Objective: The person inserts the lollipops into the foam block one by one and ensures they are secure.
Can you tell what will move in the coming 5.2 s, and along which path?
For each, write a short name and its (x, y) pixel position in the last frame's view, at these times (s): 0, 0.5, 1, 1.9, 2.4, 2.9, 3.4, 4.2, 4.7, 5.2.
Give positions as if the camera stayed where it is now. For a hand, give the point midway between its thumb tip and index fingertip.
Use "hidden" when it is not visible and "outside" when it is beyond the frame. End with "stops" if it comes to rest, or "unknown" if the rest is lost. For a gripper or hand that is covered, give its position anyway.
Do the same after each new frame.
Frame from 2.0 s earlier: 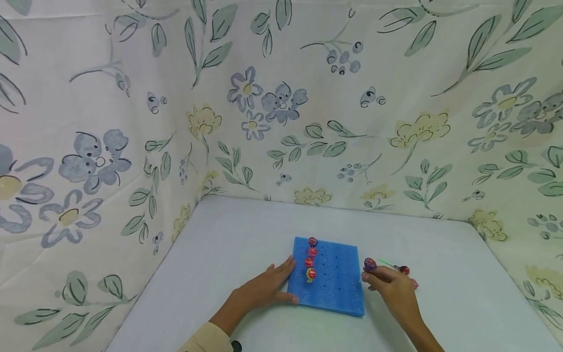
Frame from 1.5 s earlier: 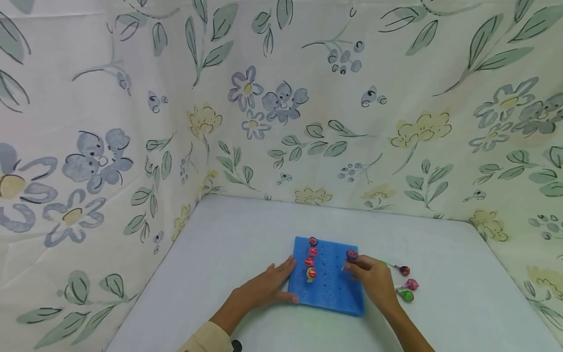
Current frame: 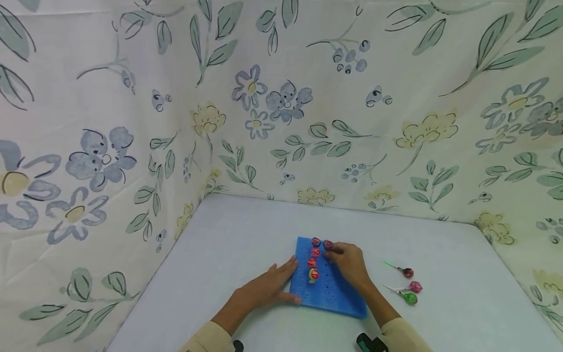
green lollipop: (410, 298) (410, 298) (410, 298) (410, 298) (410, 298) (410, 298) (410, 298) (409, 296) (410, 287) (411, 280)
right hand: (325, 253) (325, 254) (328, 254) (366, 264) (390, 272) (407, 283) (410, 291) (409, 300) (409, 289) (409, 277)

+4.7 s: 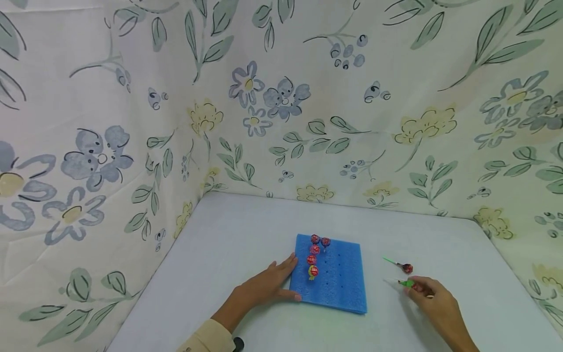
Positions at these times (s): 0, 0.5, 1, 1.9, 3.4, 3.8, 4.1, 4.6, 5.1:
green lollipop: (409, 284) (411, 276) (406, 273) (386, 264) (343, 250) (336, 250) (332, 251) stops
right hand: (409, 285) (409, 274) (405, 274) (382, 273) (338, 258) (333, 258) (329, 259) stops

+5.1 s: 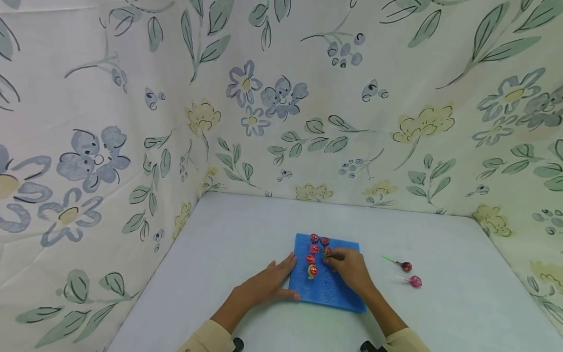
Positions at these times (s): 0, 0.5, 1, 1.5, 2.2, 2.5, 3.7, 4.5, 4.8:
pink lollipop: (415, 282) (415, 282) (415, 282) (415, 282) hidden hidden (413, 281) (418, 275) (410, 270)
right hand: (325, 260) (327, 260) (341, 262) (367, 266) (401, 271) (411, 273) (419, 283) (418, 272) (408, 271)

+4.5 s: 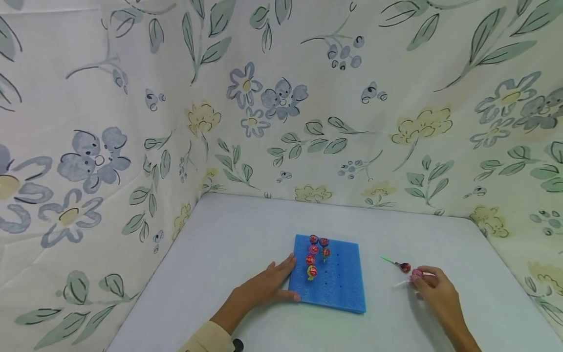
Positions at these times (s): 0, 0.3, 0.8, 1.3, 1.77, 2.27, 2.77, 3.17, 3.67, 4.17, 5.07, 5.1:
pink lollipop: (417, 276) (409, 270) (406, 266) (394, 261) (381, 263) (364, 262) (348, 262) (340, 261) (332, 261) stops
right hand: (417, 273) (408, 271) (401, 267) (390, 269) (375, 271) (358, 270) (343, 269) (334, 268) (329, 270) (326, 271) (330, 271) (331, 271)

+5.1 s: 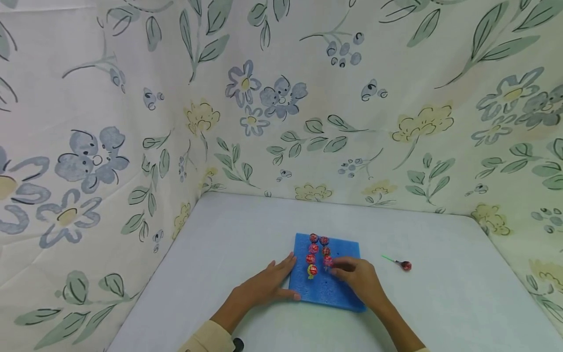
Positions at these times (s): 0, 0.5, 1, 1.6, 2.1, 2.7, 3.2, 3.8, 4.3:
dark red lollipop with green stick: (406, 266) (406, 266) (406, 266) (406, 266) (406, 266) (406, 265) (407, 261) (407, 259) (396, 253)
right hand: (331, 270) (352, 266) (375, 262) (396, 261) (404, 262) (406, 268) (405, 261) (398, 258) (393, 257)

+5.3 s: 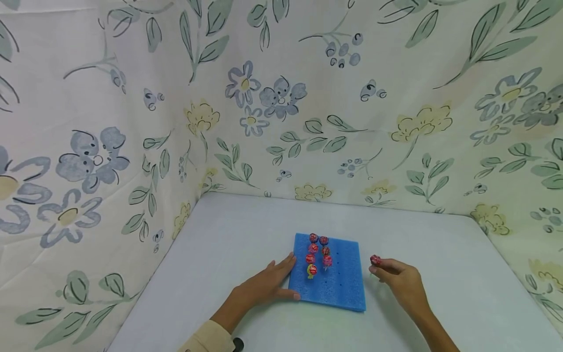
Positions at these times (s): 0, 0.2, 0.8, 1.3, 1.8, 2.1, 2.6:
dark red lollipop with green stick: (375, 260) (370, 262) (353, 266) (340, 269) (332, 270) stops
right hand: (371, 268) (365, 269) (348, 272) (335, 275) (328, 278) (326, 281) (325, 281)

